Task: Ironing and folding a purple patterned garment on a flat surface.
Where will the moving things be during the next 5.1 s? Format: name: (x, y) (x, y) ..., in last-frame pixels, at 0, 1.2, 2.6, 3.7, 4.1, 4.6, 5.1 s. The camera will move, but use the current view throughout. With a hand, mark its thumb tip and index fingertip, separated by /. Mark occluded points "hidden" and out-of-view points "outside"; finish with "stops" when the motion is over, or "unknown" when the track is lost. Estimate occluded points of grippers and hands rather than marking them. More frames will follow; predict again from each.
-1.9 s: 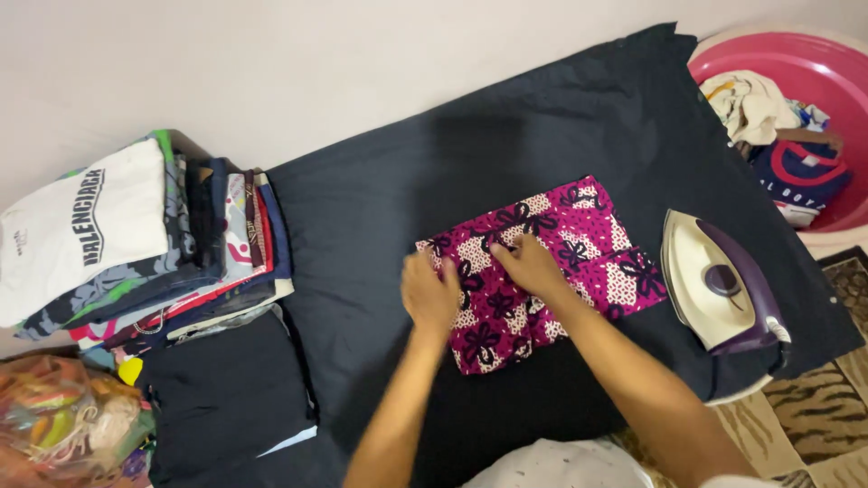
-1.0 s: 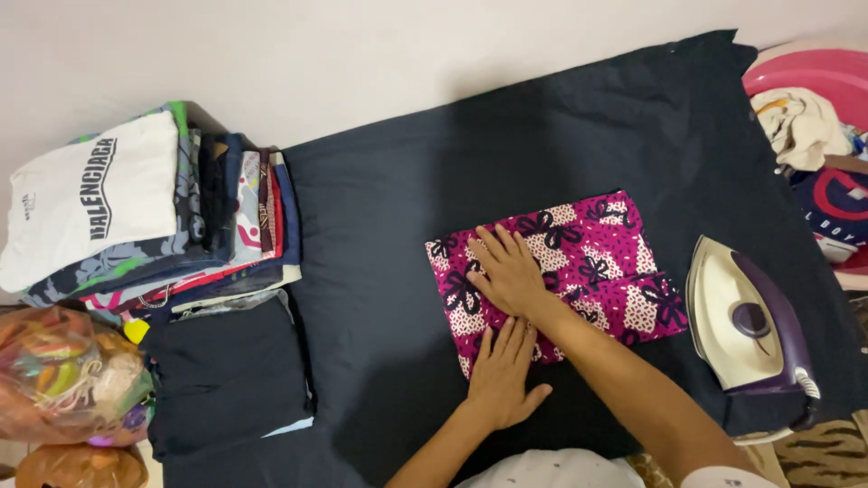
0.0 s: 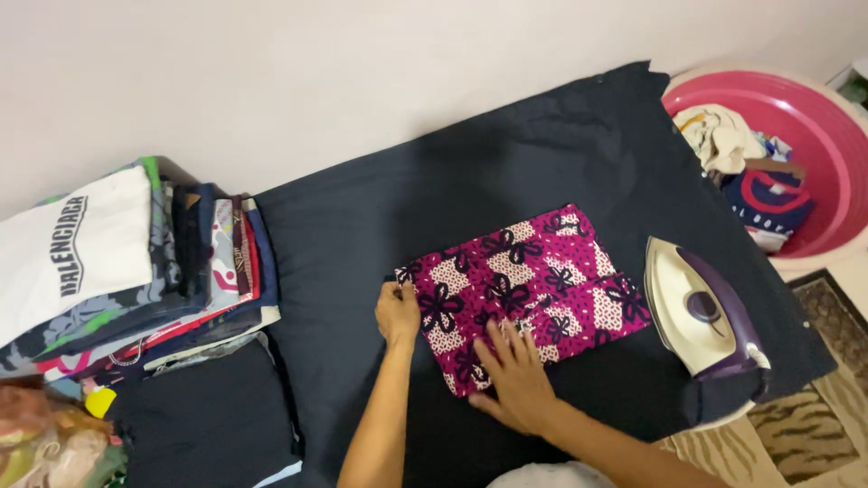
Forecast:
purple floral patterned garment: (521, 297) (486, 301) (486, 301) (486, 301) (486, 301) (486, 301) (504, 296)
cream and purple clothes iron: (701, 310) (687, 312) (433, 335) (391, 351) (425, 446) (670, 290) (691, 298)
left hand: (407, 282)/(401, 288) (455, 295)/(425, 259) (426, 381)/(382, 360) (357, 425)/(320, 401) (334, 404)/(308, 383) (404, 356)/(385, 355) (378, 266)/(365, 273)
right hand: (471, 403)/(477, 344) (695, 288)/(701, 305) (419, 319)/(442, 305) (370, 348)/(390, 329) (414, 444)/(425, 425) (669, 287)/(673, 287) (479, 373)/(486, 347)

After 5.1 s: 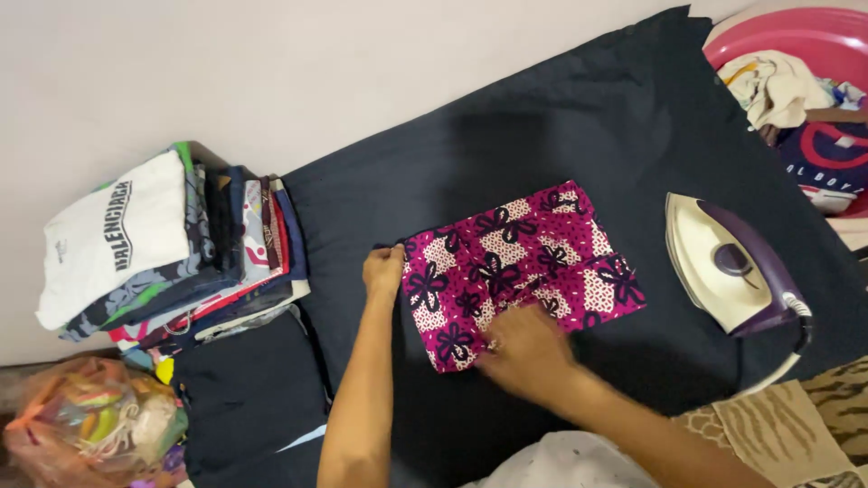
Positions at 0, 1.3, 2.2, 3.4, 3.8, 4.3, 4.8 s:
purple floral patterned garment: (522, 275) (488, 313) (497, 308) (491, 306) (478, 292) stops
left hand: (399, 247)/(387, 254) (485, 218)/(483, 217) (501, 226)/(496, 222) (426, 255)/(425, 259) (443, 269)/(418, 251) (495, 350)/(451, 314) (480, 278)/(440, 238)
right hand: (492, 350)/(499, 325) (551, 351)/(545, 343) (563, 334)/(571, 334) (488, 267)/(496, 229) (485, 267)/(498, 229) (495, 340)/(502, 295) (481, 264)/(492, 221)

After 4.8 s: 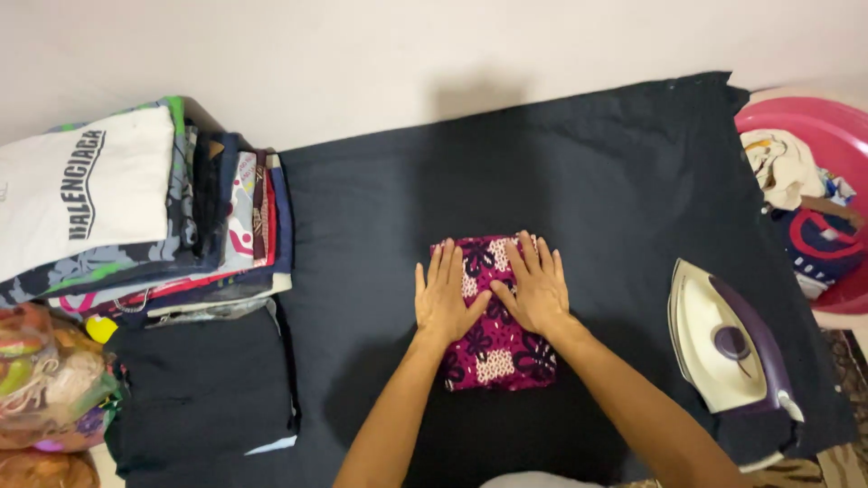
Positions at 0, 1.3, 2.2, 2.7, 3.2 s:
left hand: (489, 297)/(454, 248) (464, 384)/(465, 344) (458, 392)/(459, 350) (460, 393)/(455, 350) (506, 367)/(468, 315)
right hand: (493, 283)/(511, 239) (518, 392)/(521, 367) (552, 373)/(554, 366) (553, 389)/(552, 381) (523, 378)/(533, 334)

